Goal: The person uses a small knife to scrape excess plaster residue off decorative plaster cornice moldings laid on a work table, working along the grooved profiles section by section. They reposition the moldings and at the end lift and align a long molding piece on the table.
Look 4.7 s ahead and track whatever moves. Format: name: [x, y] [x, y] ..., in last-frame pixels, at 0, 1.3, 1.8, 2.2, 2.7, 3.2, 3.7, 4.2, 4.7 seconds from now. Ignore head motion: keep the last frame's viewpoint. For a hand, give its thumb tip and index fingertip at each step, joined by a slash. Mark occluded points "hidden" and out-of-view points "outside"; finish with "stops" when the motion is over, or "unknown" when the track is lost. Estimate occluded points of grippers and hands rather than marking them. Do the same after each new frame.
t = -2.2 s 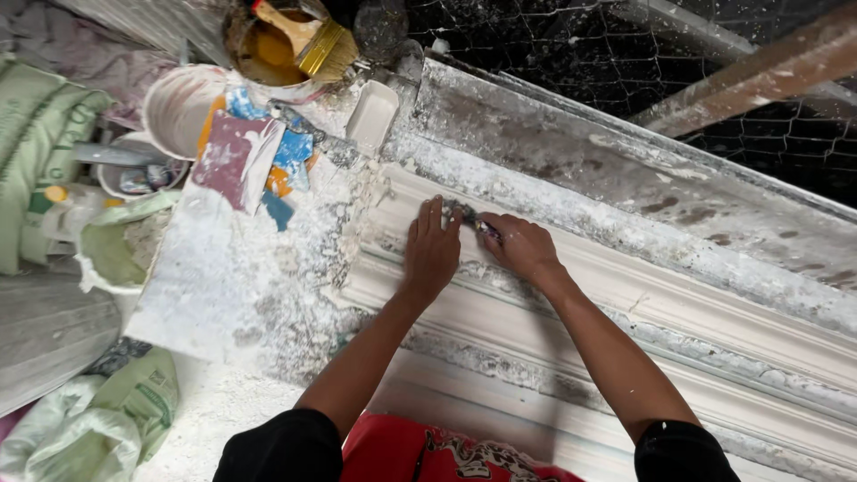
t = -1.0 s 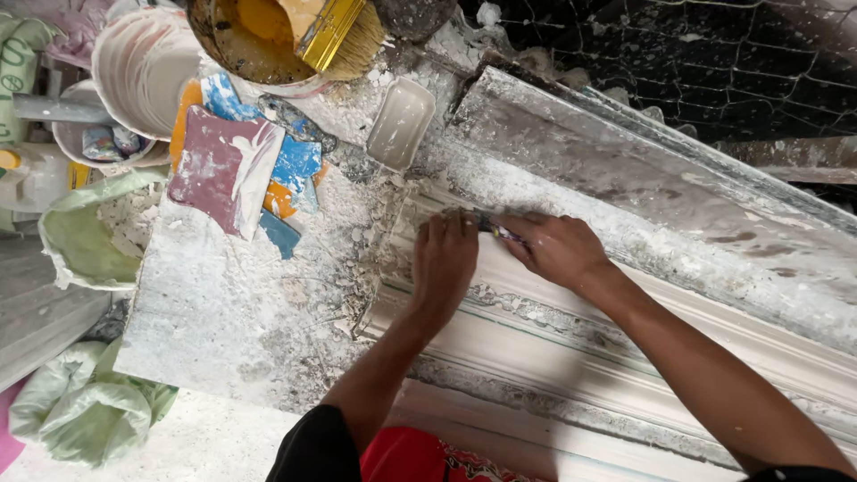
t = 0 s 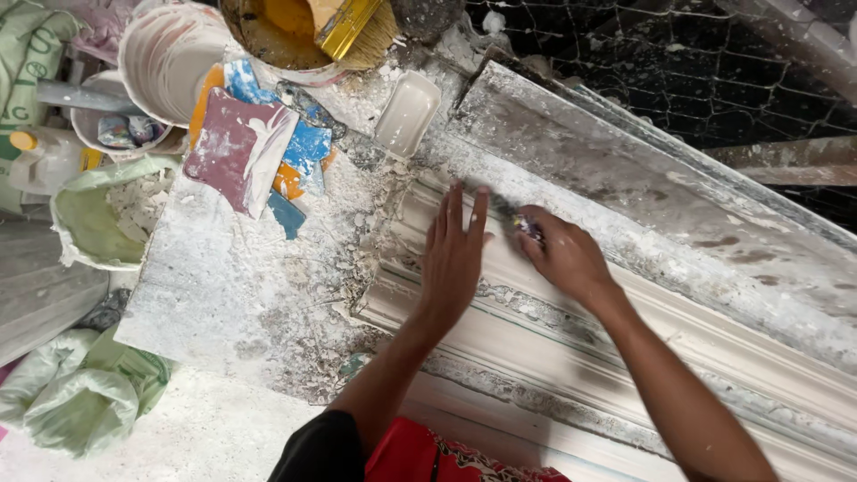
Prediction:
small scraper knife with purple handle: [518, 220] [427, 188] [533, 228] [570, 243] [516, 195] [594, 238] [656, 278] [661, 286] [727, 296]
left hand: [483, 235]/[473, 202] [421, 188]/[436, 186] [517, 232]/[524, 225] [565, 249]/[567, 238] [516, 209]/[518, 198] [589, 246]/[589, 239] [650, 283]/[649, 276] [658, 292]/[654, 286] [722, 307]/[724, 297]
right hand: [513, 237]/[522, 214] [628, 346]/[656, 335] [620, 339]/[650, 330] [606, 328]/[639, 322] [679, 338]/[703, 327] [693, 349]/[723, 343] [688, 354]/[711, 346] [716, 374]/[740, 368] [699, 380]/[737, 366]

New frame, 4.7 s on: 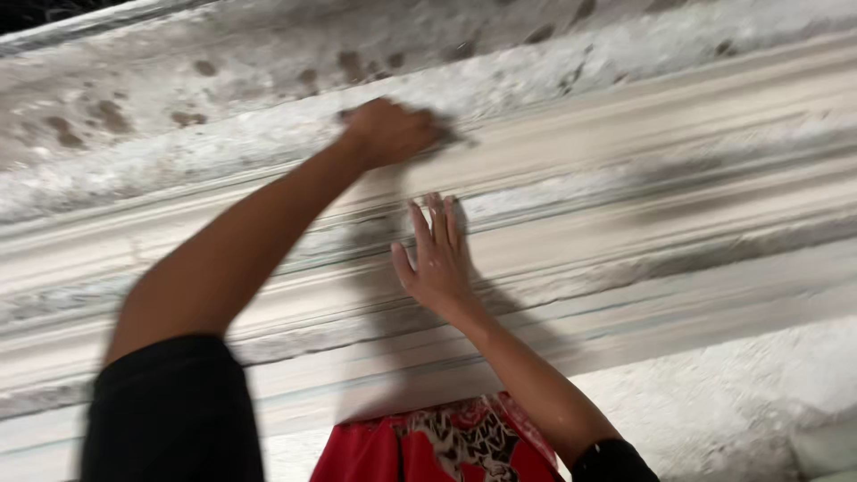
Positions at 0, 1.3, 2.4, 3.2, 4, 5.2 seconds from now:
small scraper knife with purple handle: [418, 130] [619, 77] [686, 84] [710, 74] [768, 59] [699, 196]
left hand: [417, 146]/[424, 132] [613, 93]/[609, 87] [673, 95]/[668, 91] [721, 83]/[714, 77] [777, 70]/[768, 65] [715, 198]/[699, 190]
right hand: [413, 238]/[428, 199] [609, 181]/[631, 143] [827, 126]/outside [806, 128]/outside outside outside

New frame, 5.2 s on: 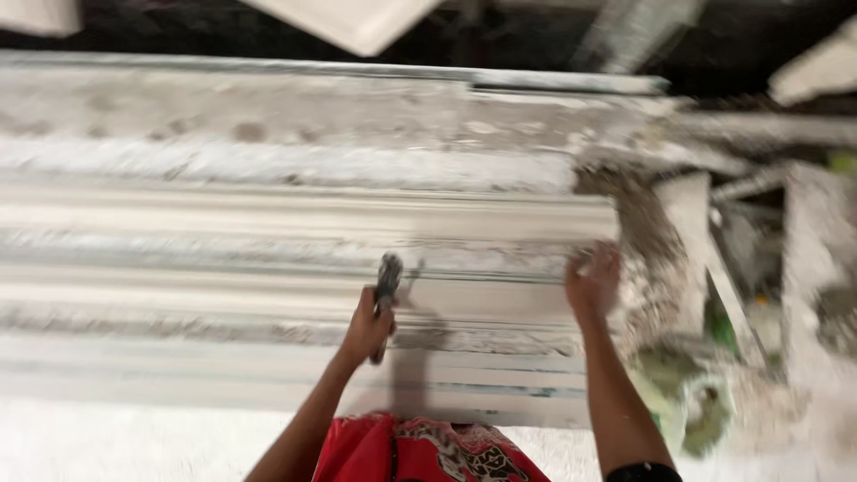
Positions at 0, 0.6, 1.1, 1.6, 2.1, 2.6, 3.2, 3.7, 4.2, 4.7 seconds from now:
small scraper knife with purple handle: [383, 297] [266, 379] [130, 443] [65, 406] outside outside outside outside outside outside
left hand: [394, 302]/[388, 292] [273, 398]/[271, 384] [141, 461]/[145, 442] [67, 406]/[83, 395] outside outside outside outside outside outside
right hand: [578, 252]/[602, 235] [334, 313]/[326, 298] [197, 365]/[184, 356] [71, 340]/[58, 334] [35, 338]/[33, 331] [8, 306]/[9, 297] outside outside outside outside

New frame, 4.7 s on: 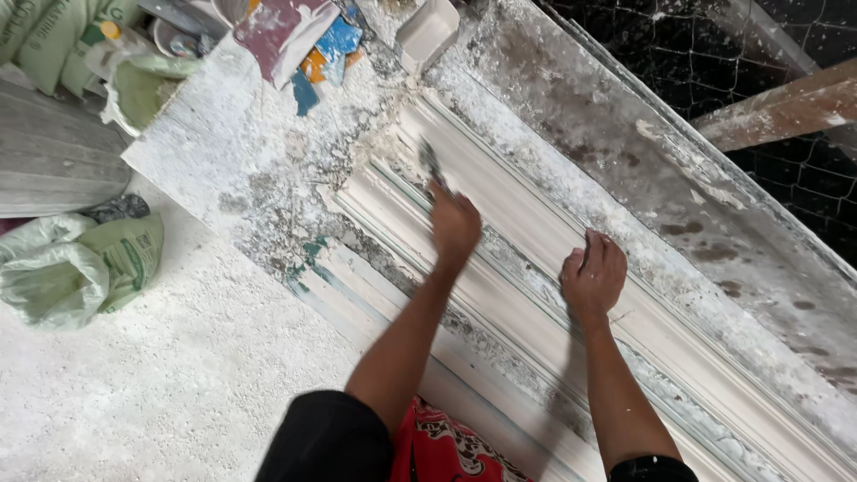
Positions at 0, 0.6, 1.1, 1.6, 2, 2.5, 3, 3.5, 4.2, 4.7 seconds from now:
small scraper knife with purple handle: [435, 174] [427, 167] [396, 173] [423, 220] [400, 155] [393, 150] [410, 175] [427, 190] [434, 193] [470, 220]
left hand: [455, 189]/[426, 175] [439, 176]/[409, 166] [415, 173]/[396, 165] [408, 243]/[417, 222] [371, 164]/[388, 163] [377, 167]/[386, 169] [386, 178]/[403, 180] [399, 190]/[418, 192] [416, 202]/[435, 206] [430, 210]/[451, 216]
right hand: [579, 251]/[589, 231] [576, 248]/[587, 229] [575, 245]/[585, 227] [551, 282]/[575, 263] [563, 304]/[584, 296] [554, 314]/[574, 305] [549, 316]/[570, 308] [546, 315]/[568, 307] [543, 313]/[566, 304] [538, 310]/[561, 301]

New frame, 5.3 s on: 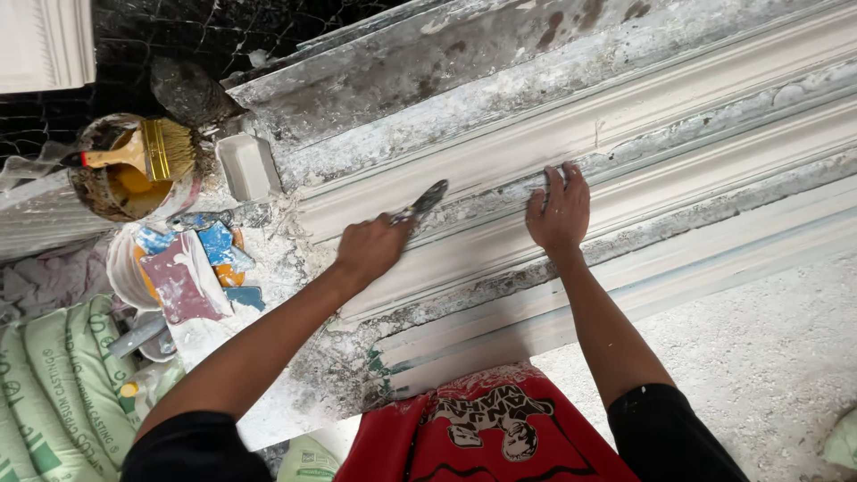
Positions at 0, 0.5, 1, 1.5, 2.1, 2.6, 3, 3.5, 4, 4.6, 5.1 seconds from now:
small scraper knife with purple handle: [414, 210] [433, 197] [443, 191] [504, 172] [515, 173] [545, 163] [616, 136] [655, 115] [643, 111] [644, 118] [668, 105]
left hand: [411, 229]/[421, 218] [431, 218]/[441, 201] [446, 216]/[453, 199] [492, 203]/[495, 185] [509, 199]/[514, 185] [536, 186]/[539, 180] [601, 158]/[601, 156] [649, 144]/[638, 140] [629, 136]/[630, 125] [641, 137]/[645, 125] [667, 125]/[672, 113]
right hand: [540, 188]/[550, 164] [529, 188]/[545, 165] [636, 144]/[644, 124] [689, 123]/[702, 106] [688, 133]/[698, 113] [683, 134]/[697, 113] [678, 135]/[694, 113] [667, 139]/[698, 113] [808, 68]/[837, 39] [822, 73]/[843, 45] [795, 84]/[823, 53]

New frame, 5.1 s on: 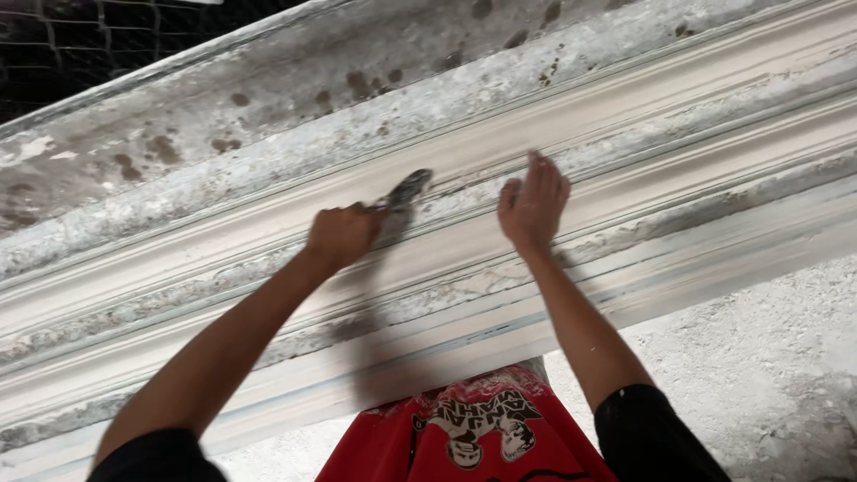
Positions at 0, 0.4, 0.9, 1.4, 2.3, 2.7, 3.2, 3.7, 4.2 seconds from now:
small scraper knife with purple handle: [392, 199] [411, 196] [436, 194] [484, 173] [560, 143] [589, 140] [591, 149] [633, 131] [650, 130]
left hand: [388, 220]/[403, 205] [409, 220]/[414, 206] [434, 215]/[441, 200] [482, 194]/[491, 181] [545, 167]/[552, 155] [576, 164]/[579, 156] [593, 167]/[595, 159] [615, 159]/[621, 145] [635, 162]/[641, 147]
right hand: [515, 181]/[533, 153] [589, 167]/[606, 136] [658, 133]/[678, 108] [655, 131]/[682, 106] [660, 131]/[687, 102] [801, 82]/[827, 60] [795, 92]/[814, 69] [789, 93]/[815, 66] [786, 94]/[811, 67]

